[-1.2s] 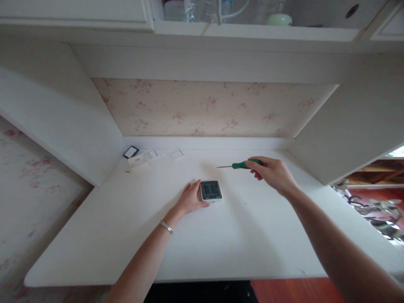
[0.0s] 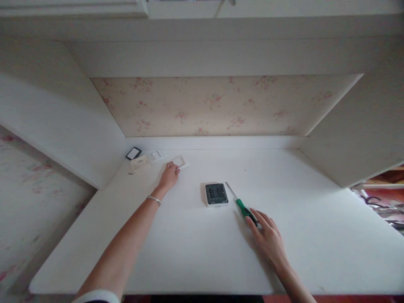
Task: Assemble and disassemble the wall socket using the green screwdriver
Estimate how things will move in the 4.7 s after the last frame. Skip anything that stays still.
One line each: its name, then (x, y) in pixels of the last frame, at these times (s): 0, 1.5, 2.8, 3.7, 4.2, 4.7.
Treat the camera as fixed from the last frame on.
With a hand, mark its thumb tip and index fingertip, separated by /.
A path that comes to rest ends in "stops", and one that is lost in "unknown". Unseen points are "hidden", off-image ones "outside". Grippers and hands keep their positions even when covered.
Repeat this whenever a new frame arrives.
white square cover frame: (179, 162) (184, 189) stops
white rocker button: hidden hidden (159, 154) (217, 213) (223, 217) (214, 193)
left hand: (178, 169)/(179, 169) (164, 163)/(162, 160) (159, 154)/(157, 155) (217, 219)/(220, 209) (224, 231)/(223, 215) (215, 201)/(214, 191)
right hand: (250, 220)/(249, 209) (254, 216)/(254, 212) (257, 215)/(256, 212) (231, 208)/(227, 203) (227, 209)/(225, 204) (216, 196)/(212, 188)

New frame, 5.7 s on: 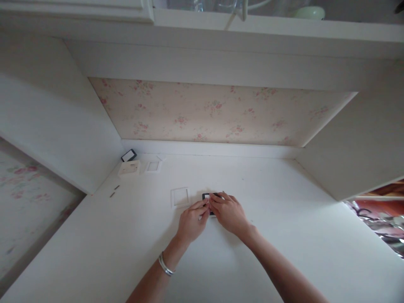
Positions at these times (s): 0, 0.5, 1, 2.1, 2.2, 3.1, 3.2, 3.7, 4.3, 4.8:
white rocker button: (160, 158) (160, 158) (160, 158) (161, 154) (165, 156) (221, 199) (221, 200) (221, 201) (219, 200) (218, 199)
left hand: (208, 210)/(213, 207) (208, 210)/(213, 207) (202, 207)/(206, 204) (165, 159)/(159, 154) unknown
right hand: (212, 205)/(207, 201) (213, 206)/(208, 198) (257, 213)/(253, 210) (267, 219)/(263, 219) (266, 218)/(263, 219) (265, 223)/(261, 221) (263, 223)/(259, 222) (226, 205)/(223, 196) (221, 205)/(217, 195) (218, 205)/(215, 196)

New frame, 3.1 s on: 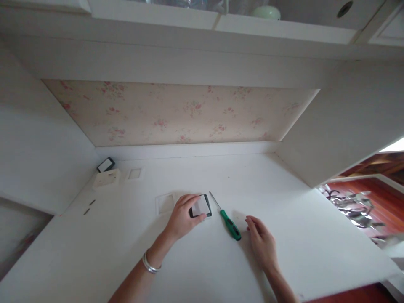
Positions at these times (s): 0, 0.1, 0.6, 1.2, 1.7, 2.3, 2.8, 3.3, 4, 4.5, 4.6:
left hand: (203, 214)/(201, 197) (205, 216)/(203, 199) (206, 216)/(204, 198) (202, 214)/(197, 197) (199, 208)/(198, 196) (199, 208)/(197, 196) (196, 213)/(192, 197) (197, 214)/(195, 198) (177, 209)/(177, 200) (158, 218)/(161, 216) (157, 219)/(161, 217)
right hand: (248, 220)/(246, 219) (246, 221)/(243, 219) (211, 208)/(207, 198) (205, 209)/(202, 198) (202, 209)/(199, 199) (202, 211)/(199, 199) (206, 209)/(202, 197) (206, 209)/(202, 198) (212, 209)/(210, 200) (218, 232)/(213, 229) (217, 234)/(212, 231)

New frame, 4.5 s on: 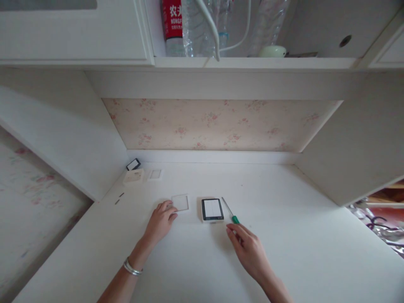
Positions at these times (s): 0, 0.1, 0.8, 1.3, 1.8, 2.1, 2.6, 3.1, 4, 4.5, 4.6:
white square cover frame: (180, 203) (180, 204) (209, 240) (224, 228) (213, 208) stops
left hand: (175, 214)/(177, 212) (174, 214)/(177, 213) (190, 238)/(202, 242) (213, 244)/(214, 240) (205, 221)/(206, 214) (205, 219)/(206, 211) (205, 219)/(204, 209) (201, 207)/(204, 200) (203, 207)/(204, 199) (204, 212)/(203, 200) (203, 214)/(202, 200)
right hand: (230, 231)/(225, 230) (229, 233)/(224, 231) (213, 231)/(208, 224) (235, 235)/(236, 221) (218, 218)/(221, 206) (218, 214)/(220, 204) (220, 211)/(218, 204) (222, 203)/(217, 203) (221, 207)/(217, 202) stops

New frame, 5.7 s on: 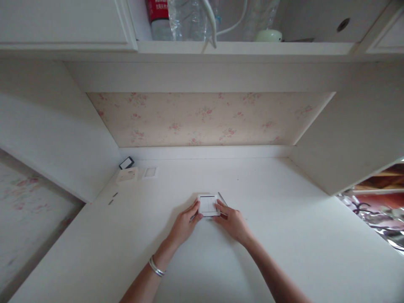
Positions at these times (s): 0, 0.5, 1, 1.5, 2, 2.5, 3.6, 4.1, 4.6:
socket base with black mechanism: (208, 208) (208, 208) (208, 208) (208, 208) (208, 208) (209, 213) (275, 188) stops
white square cover frame: (209, 205) (208, 206) (208, 206) (208, 206) (208, 206) (208, 211) (275, 185) stops
white rocker button: (205, 205) (205, 205) (205, 205) (205, 205) (205, 205) (205, 212) (271, 185) stops
white rocker button: (212, 205) (212, 205) (212, 205) (212, 205) (212, 205) (212, 209) (278, 185) stops
left hand: (201, 215)/(200, 201) (200, 216)/(202, 202) (201, 217)/(201, 201) (198, 217)/(196, 204) (195, 213)/(199, 206) (192, 219)/(197, 214) (185, 237)/(189, 232) (185, 238)/(190, 233) (140, 200)/(143, 199)
right hand: (215, 218)/(212, 204) (216, 217)/(212, 205) (216, 217)/(212, 206) (219, 216)/(218, 204) (212, 219)/(221, 203) (205, 225)/(219, 205) (267, 191)/(289, 184) (265, 194)/(286, 186) (271, 214)/(280, 207)

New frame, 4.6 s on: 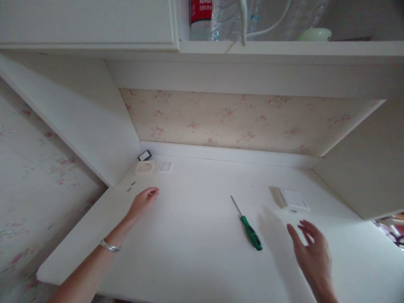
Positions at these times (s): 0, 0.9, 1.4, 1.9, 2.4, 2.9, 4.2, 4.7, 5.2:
white open mounting box: (145, 167) (147, 167) (190, 201) (206, 214) stops
left hand: (157, 191)/(158, 191) (144, 176)/(147, 174) (180, 217)/(189, 212) (199, 232)/(207, 226) (200, 233)/(209, 227) (192, 225)/(195, 219) (141, 156)/(139, 160) (152, 152)/(147, 152) unknown
right hand: (290, 227)/(302, 221) (252, 241)/(252, 229) (250, 240)/(252, 229) (252, 243)/(252, 230) (252, 242)/(252, 229) (252, 242)/(252, 229) (249, 237)/(252, 226) stops

